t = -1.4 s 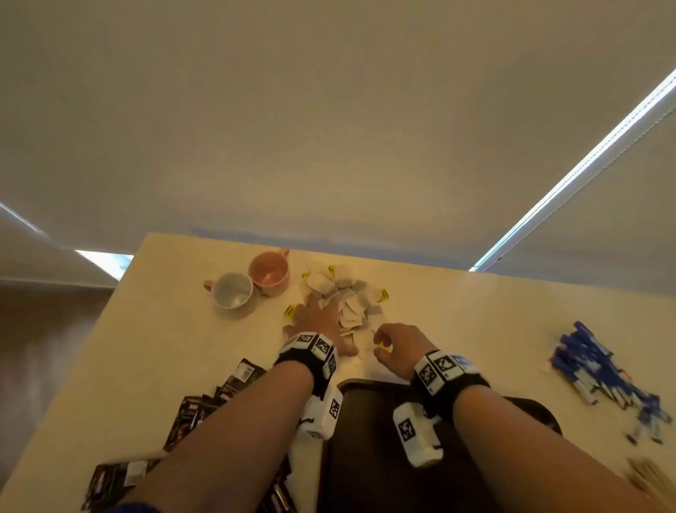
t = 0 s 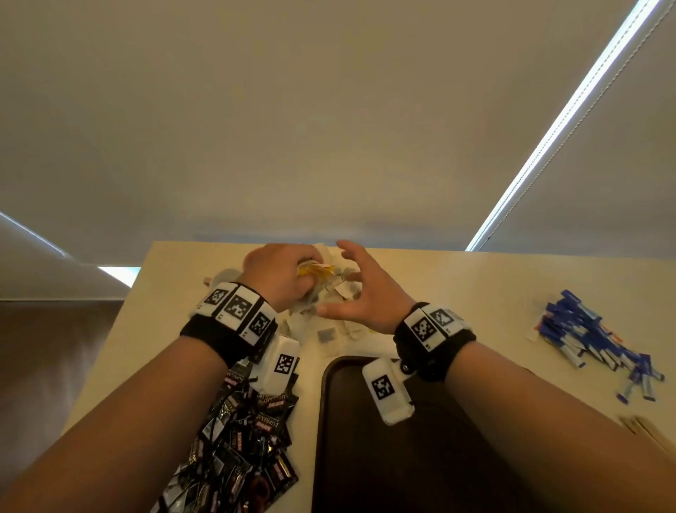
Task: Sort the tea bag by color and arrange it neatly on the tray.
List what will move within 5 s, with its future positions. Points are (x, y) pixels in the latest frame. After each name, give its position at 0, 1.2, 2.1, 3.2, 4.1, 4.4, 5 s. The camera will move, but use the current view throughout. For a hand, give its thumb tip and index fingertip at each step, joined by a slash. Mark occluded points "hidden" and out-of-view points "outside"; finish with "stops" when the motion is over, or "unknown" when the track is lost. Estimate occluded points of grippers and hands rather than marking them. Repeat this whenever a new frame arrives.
bunch of tea bags: (320, 283) (409, 354) (371, 339) (362, 337) (373, 354) (365, 346) (354, 335)
tea bag with red-logo tag: hidden hidden hidden hidden (372, 331) (423, 298) (392, 357)
tea bag with yellow tag: hidden (420, 333) (380, 329) (379, 331) (386, 352) (378, 348) (371, 340)
left hand: (318, 279)/(326, 268) (426, 364)/(410, 320) (390, 345)/(388, 319) (393, 327)/(386, 309) (397, 351)/(392, 333) (388, 346)/(382, 330) (388, 327)/(388, 313)
right hand: (317, 307)/(336, 243) (405, 340)/(397, 336) (377, 328)/(369, 303) (396, 325)/(392, 317) (376, 302)/(372, 301) (419, 269)/(414, 272) (389, 323)/(380, 316)

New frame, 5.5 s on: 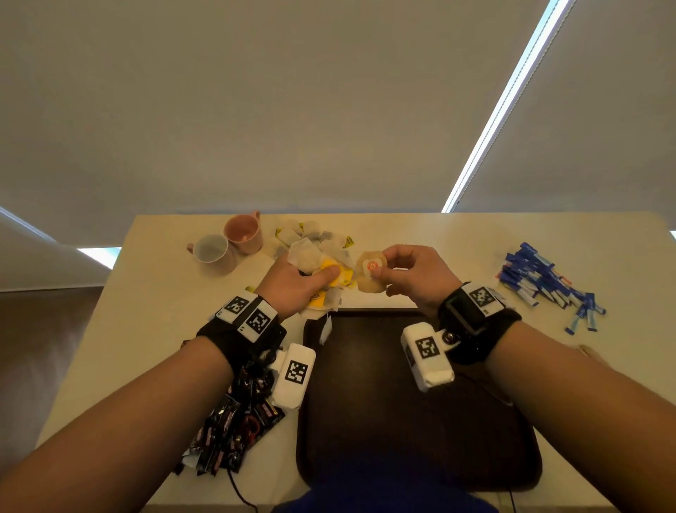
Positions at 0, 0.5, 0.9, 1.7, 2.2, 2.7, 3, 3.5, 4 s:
bunch of tea bags: (321, 271) (311, 272) (309, 274) (307, 285) (313, 282) (312, 283) (314, 281) (311, 281) (280, 273)
tea bag with red-logo tag: (370, 272) (353, 315) stops
beige tea bag: hidden hidden hidden hidden hidden (343, 278) (344, 277) (345, 275) (349, 294)
tea bag with yellow tag: (336, 272) (326, 271) (323, 272) (321, 281) (333, 274) (325, 280) (329, 278) (323, 277) (293, 266)
left hand: (337, 265)/(337, 260) (328, 261)/(325, 264) (322, 263)/(321, 261) (321, 273)/(319, 271) (336, 264)/(335, 261) (334, 272)/(334, 263) (338, 268)/(336, 261) (331, 265)/(329, 260) (297, 260)/(295, 258)
right hand: (371, 270)/(372, 265) (352, 315)/(358, 313) (363, 317)/(370, 320) (373, 297)/(369, 295) (343, 274)/(348, 275) (347, 275)/(346, 268) (344, 273)/(351, 275) (349, 266)/(350, 267) (350, 276)/(354, 276)

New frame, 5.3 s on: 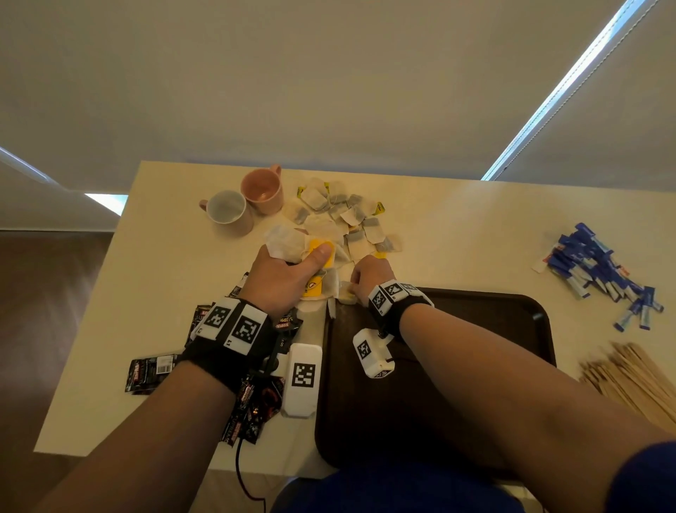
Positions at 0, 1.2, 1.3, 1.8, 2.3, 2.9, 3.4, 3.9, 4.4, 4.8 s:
bunch of tea bags: (306, 257) (331, 260) (326, 262) (305, 262) (302, 261) (335, 274) (330, 286) (338, 279) (338, 269) (340, 265)
tea bag with yellow tag: (321, 253) (352, 257) (359, 257) (369, 283) (348, 297) hidden hidden (361, 324) stops
tea bag with green tag: hidden hidden hidden hidden hidden (355, 243) (415, 238) (387, 264) (387, 251) (385, 246)
left hand: (326, 242)/(322, 245) (353, 243)/(346, 240) (342, 244)/(345, 240) (322, 241)/(317, 241) (314, 245)/(316, 244) (355, 250)/(358, 248) (349, 261)/(361, 265) (371, 252)/(375, 263) (367, 238)/(367, 252) (366, 236)/(369, 254)
right hand: (351, 286)/(354, 286) (358, 258)/(363, 260) (366, 260)/(370, 259) (375, 283)/(378, 281) (357, 295)/(356, 297) (362, 245)/(360, 245) (416, 235)/(415, 241) (390, 262)/(387, 263) (381, 310)/(375, 315) (394, 332)/(380, 324)

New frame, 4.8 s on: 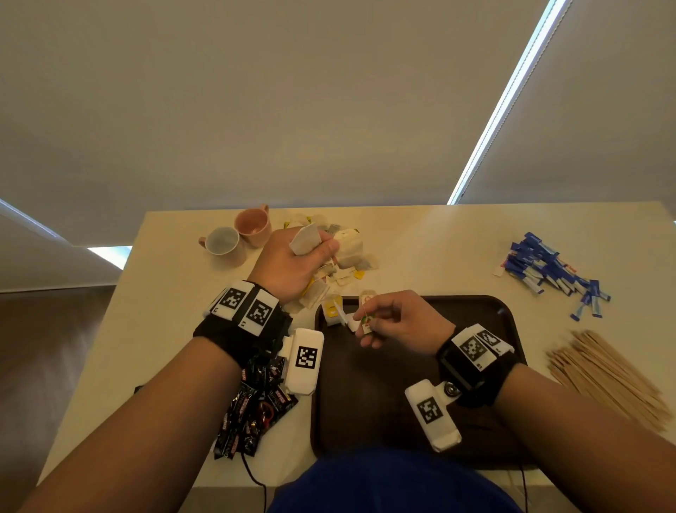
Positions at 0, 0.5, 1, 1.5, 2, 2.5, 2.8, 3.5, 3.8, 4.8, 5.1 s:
bunch of tea bags: (315, 264) (320, 276) (327, 277) (327, 277) (320, 275) (322, 272) (324, 275) (323, 271) (323, 267) (318, 263) (320, 262)
tea bag with green tag: (349, 246) (351, 272) (369, 267) (368, 267) (361, 274) (368, 269) (366, 273) (363, 269) (362, 266) (361, 265) (364, 254)
left hand: (334, 241)/(337, 253) (345, 259)/(345, 269) (355, 260)/(355, 272) (355, 258)/(357, 268) (355, 261)/(368, 240) (353, 261)/(357, 259) (356, 267)/(350, 267) (358, 259)/(356, 258) (358, 255)/(350, 257) (352, 249)/(358, 250) (355, 246)/(362, 257)
right hand: (367, 322)/(354, 317) (365, 284)/(356, 274) (368, 234)/(366, 232) (375, 258)/(370, 254) (360, 259)/(358, 252) (364, 250)/(359, 247) (358, 257)/(348, 245) (368, 249)/(369, 245) (362, 256)/(363, 253) (367, 256)/(364, 252) (369, 245)/(369, 249)

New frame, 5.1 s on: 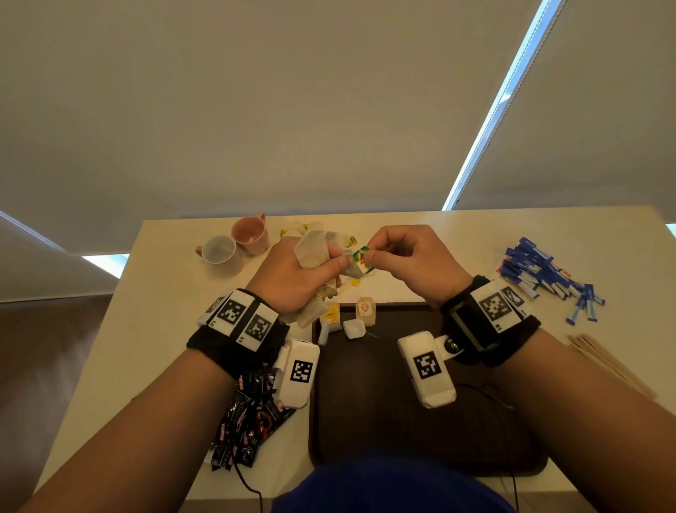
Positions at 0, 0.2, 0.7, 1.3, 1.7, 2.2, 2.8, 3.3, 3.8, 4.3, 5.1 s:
tea bag with green tag: (358, 263) (352, 268) (355, 270) (356, 270) (355, 269) (353, 269) (352, 274) stops
left hand: (349, 256)/(356, 266) (347, 254)/(353, 266) (344, 257)/(349, 270) (350, 259)/(358, 267) (347, 259)/(350, 269) (352, 265)/(353, 269) (348, 266)/(345, 270) (351, 267)/(347, 275) (347, 272)/(343, 275) (342, 276)/(344, 278) (342, 271)/(350, 281)
right hand: (363, 254)/(363, 258) (356, 265)/(360, 270) (360, 263)/(367, 265) (358, 267)/(362, 269) (365, 247)/(362, 254) (354, 262)/(354, 262) (354, 262)/(355, 260) (346, 266)/(344, 258) (350, 261)/(355, 261) (357, 264)/(357, 259) (356, 266)/(350, 260)

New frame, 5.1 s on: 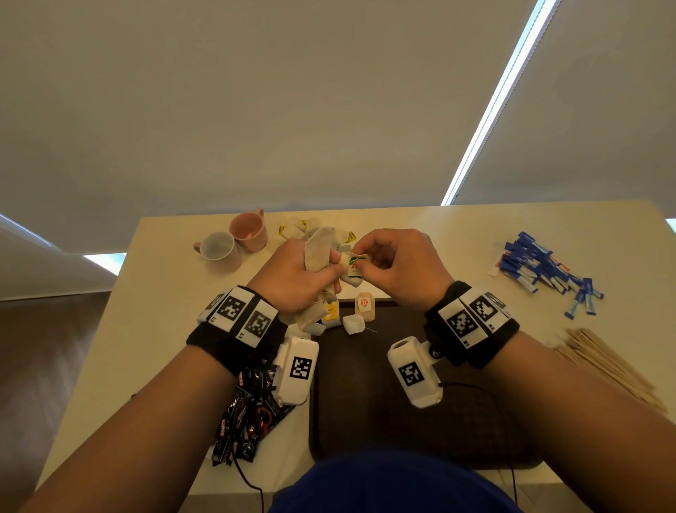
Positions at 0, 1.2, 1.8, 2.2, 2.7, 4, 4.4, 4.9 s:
bunch of tea bags: (318, 273) (308, 263) (323, 273) (319, 268) (318, 271) (308, 281) stops
tea bag with green tag: (353, 270) (357, 260) (356, 258) (352, 261) (345, 258) (370, 317) (367, 322) (365, 314)
left hand: (341, 266)/(350, 275) (331, 248)/(336, 249) (347, 255)/(344, 261) (345, 253)/(345, 248) (343, 261)/(339, 263) (329, 272)/(329, 274) stops
right hand: (356, 261)/(350, 255) (360, 255)/(361, 255) (355, 251)/(358, 251) (352, 254)/(353, 252) (352, 254)/(351, 248) (375, 314)/(374, 310) (370, 315)/(368, 311) (365, 308)/(369, 294)

